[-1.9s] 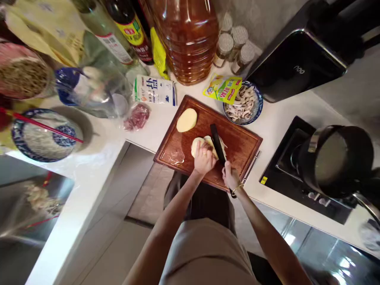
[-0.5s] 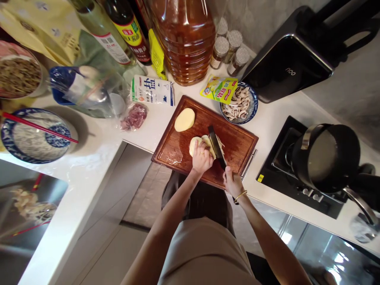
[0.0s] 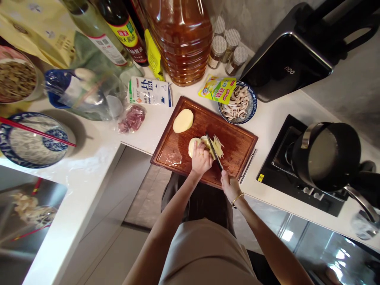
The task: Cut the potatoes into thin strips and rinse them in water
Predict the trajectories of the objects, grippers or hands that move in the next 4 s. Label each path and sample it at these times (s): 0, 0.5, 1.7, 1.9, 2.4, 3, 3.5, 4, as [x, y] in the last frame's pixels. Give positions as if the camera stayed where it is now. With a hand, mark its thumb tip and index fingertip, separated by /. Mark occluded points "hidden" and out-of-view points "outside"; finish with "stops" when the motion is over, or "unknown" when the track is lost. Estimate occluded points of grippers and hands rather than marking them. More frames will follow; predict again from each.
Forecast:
black kitchen knife: [214, 152] [216, 145] [210, 158] [211, 159] [215, 163] [212, 153] [214, 151] [214, 154]
stack of potato slices: [199, 147] [200, 147] hidden hidden [208, 162] [201, 151] [201, 148] [201, 147]
left hand: [210, 155]/[210, 153] [211, 155]/[210, 152] [223, 149]/[218, 146] [226, 155]/[224, 146] [229, 138]/[225, 138] [207, 152]/[200, 140] [211, 152]/[206, 142] [209, 153]/[206, 147]
right hand: [223, 169]/[223, 184] [228, 163]/[224, 178] [220, 170]/[222, 171] [219, 172]/[222, 172] [222, 177]/[226, 178] [223, 176]/[219, 178] [223, 171]/[220, 181] [222, 170]/[218, 182]

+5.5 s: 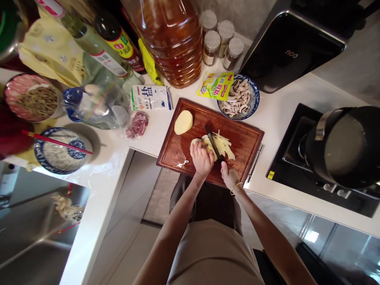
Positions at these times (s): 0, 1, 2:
right hand: [222, 163]/[223, 177] [228, 170]/[229, 185] [224, 163]/[224, 178]

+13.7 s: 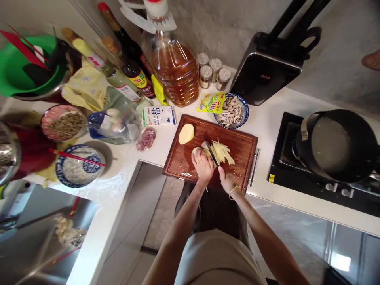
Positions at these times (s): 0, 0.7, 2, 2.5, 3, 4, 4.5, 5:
black kitchen knife: [213, 154] [221, 155] hidden hidden [216, 155] [212, 154] [213, 154] [223, 160]
stack of potato slices: [203, 155] [206, 160] [203, 158] [203, 157] [203, 157] [202, 156] [203, 159] [213, 165]
left hand: [209, 159]/[208, 154] [206, 141]/[208, 142] [206, 157]/[204, 156] [208, 157]/[206, 156] [208, 157]/[206, 156] [208, 157]/[206, 156] [205, 160]/[203, 157] [224, 168]/[218, 164]
right hand: [219, 167]/[219, 181] [228, 172]/[226, 186] unknown

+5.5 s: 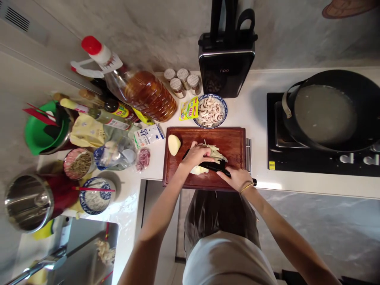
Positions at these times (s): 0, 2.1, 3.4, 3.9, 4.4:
stack of potato slices: [199, 169] [192, 161] stops
left hand: [215, 157]/[208, 158] [197, 161]/[196, 161] stops

